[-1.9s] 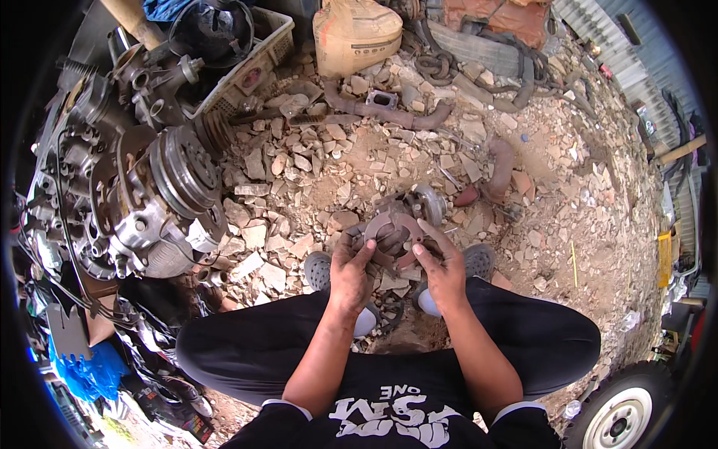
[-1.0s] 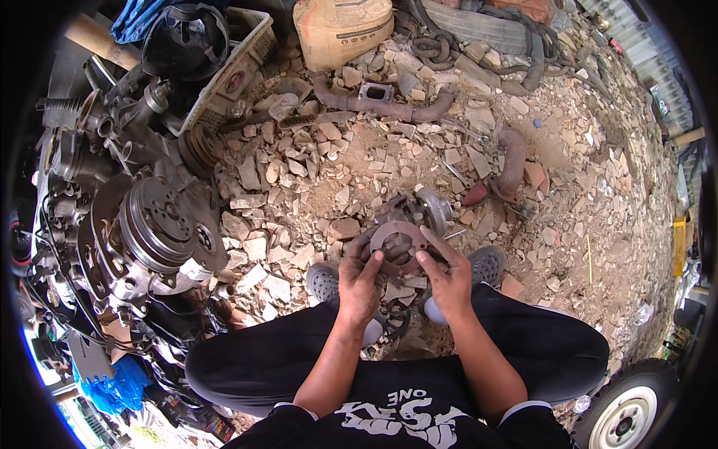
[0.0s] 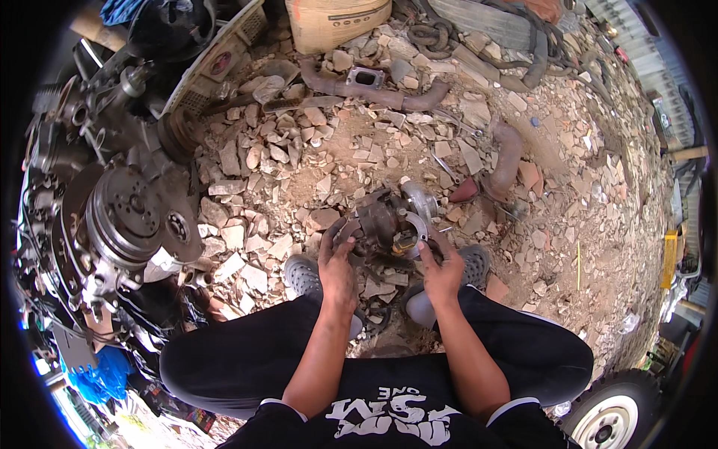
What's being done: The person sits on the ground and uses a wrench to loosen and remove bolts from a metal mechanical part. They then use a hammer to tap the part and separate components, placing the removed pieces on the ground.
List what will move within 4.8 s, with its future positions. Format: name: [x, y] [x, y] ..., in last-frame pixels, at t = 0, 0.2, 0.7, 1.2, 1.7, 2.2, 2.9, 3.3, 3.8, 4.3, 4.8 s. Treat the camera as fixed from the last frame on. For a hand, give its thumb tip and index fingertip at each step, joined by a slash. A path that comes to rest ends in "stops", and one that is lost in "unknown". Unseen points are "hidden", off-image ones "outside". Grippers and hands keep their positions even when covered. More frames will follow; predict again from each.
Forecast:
rusty half-ring metal plate: [346, 232] [352, 231] [355, 240] [360, 242] [355, 241] [357, 227] hidden hidden hidden hidden hidden
rusty half-ring metal plate: [421, 230] [415, 229] [396, 225] [397, 223] [396, 219] [395, 218] hidden hidden hidden hidden hidden
left hand: [350, 239]/[347, 221] [358, 237]/[356, 221] [361, 246]/[364, 237] [366, 249]/[369, 239] [361, 246]/[364, 237] [369, 236]/[359, 222] [396, 210]/[385, 197] [392, 213]/[384, 199] [391, 219]/[386, 204] [390, 213]/[383, 199] [394, 201]/[379, 190]
right hand: [421, 244]/[430, 229] [418, 244]/[426, 229] [403, 244]/[407, 231] [406, 244]/[405, 231] [407, 241]/[403, 227] [402, 240]/[404, 228] [422, 241]/[419, 232] [388, 134]/[389, 125] [372, 127]/[371, 125] [422, 143]/[422, 139] [431, 217]/[429, 212]

